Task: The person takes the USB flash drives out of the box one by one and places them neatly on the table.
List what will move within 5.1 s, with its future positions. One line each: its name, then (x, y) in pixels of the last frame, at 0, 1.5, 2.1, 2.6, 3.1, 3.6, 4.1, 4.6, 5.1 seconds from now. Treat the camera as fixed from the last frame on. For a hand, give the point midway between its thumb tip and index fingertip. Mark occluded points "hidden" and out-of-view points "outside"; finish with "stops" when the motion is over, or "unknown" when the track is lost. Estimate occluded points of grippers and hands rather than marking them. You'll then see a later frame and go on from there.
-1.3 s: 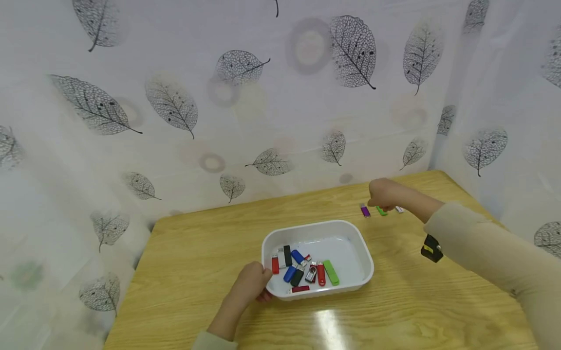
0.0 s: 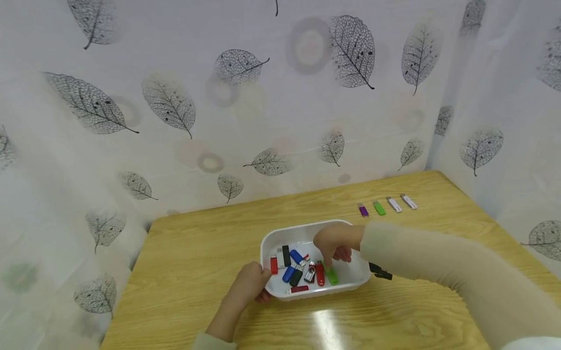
white plastic box: (316, 259) (315, 259) (311, 256) (311, 257) (310, 256) (311, 257) (311, 256) (311, 257) (303, 258)
long green USB drive: (331, 274) (344, 226) (351, 214) stops
right hand: (330, 265) (339, 226) (350, 212) (349, 212) (347, 211) (347, 207) (344, 203) (329, 218) (306, 252)

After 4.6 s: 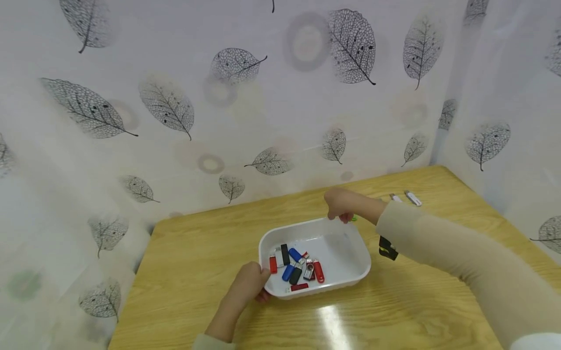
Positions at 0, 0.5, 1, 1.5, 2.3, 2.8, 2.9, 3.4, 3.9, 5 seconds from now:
white plastic box: (315, 257) (307, 258) stops
red USB drive: (319, 272) (319, 272) (313, 274) (315, 271) (326, 228) (353, 223) (358, 225) (362, 234) stops
right hand: (332, 217) (309, 252) (306, 268) (304, 268) (321, 225) (350, 220) (355, 221) (360, 228) (358, 227) (342, 213)

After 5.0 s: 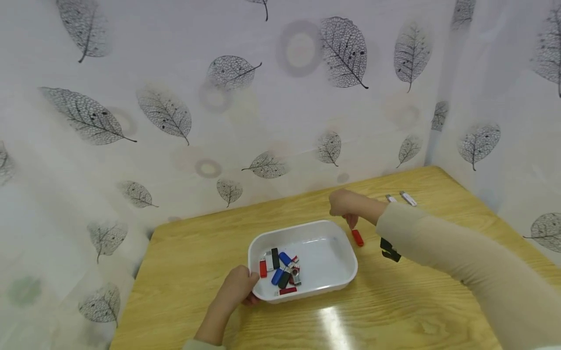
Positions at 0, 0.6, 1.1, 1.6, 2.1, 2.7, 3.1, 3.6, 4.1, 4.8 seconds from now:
white USB drive with red trim: (293, 262) (293, 262) (293, 262) (293, 261) (293, 260) (316, 242) (335, 228) (367, 227) (378, 235) (375, 235)
right hand: (338, 214) (304, 242) (286, 259) (292, 259) (296, 257) (309, 243) (332, 223) (365, 222) (375, 227) (371, 226)

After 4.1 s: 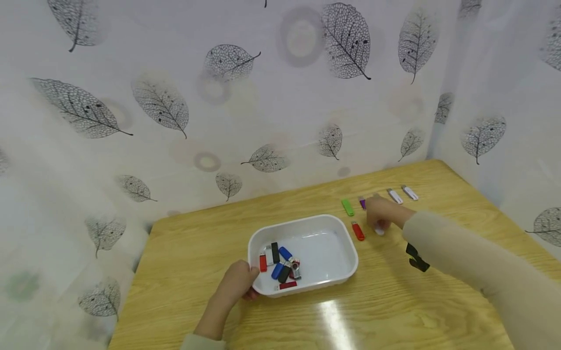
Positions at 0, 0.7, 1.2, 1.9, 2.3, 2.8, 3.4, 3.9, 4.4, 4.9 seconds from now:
dark red and silver swivel USB drive: (296, 269) (296, 269) (296, 269) (296, 269) (296, 269) (296, 269) (296, 271) (306, 269) (310, 266) (312, 266)
right hand: (376, 222) (372, 221) (373, 223) (368, 211) (348, 214) (316, 237) (296, 263) (299, 265) stops

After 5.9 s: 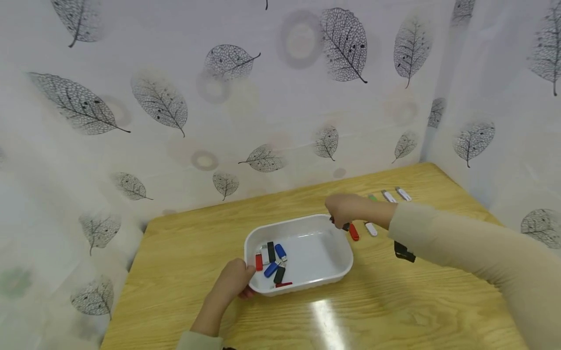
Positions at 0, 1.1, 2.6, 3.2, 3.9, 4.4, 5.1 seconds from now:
dark red and silver swivel USB drive: (341, 224) (392, 225) hidden (384, 222) stops
right hand: (340, 225) (388, 221) unknown

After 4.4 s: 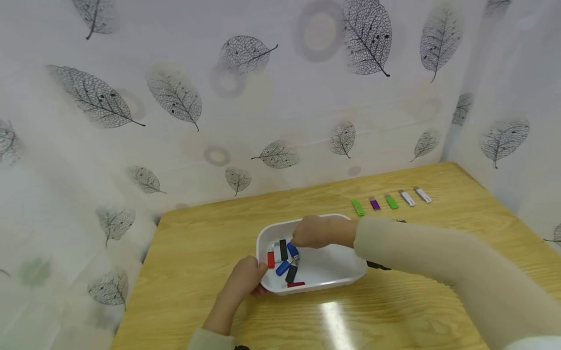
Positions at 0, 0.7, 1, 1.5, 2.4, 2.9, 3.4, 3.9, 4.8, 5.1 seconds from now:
blue USB drive: (293, 250) (292, 255) (294, 255) (313, 241) (351, 213) (400, 211) (430, 219) (427, 226) stops
right hand: (301, 245) (294, 257) (298, 257) (303, 258) (345, 212) (392, 208) (423, 212) (424, 219) (424, 213) (417, 212)

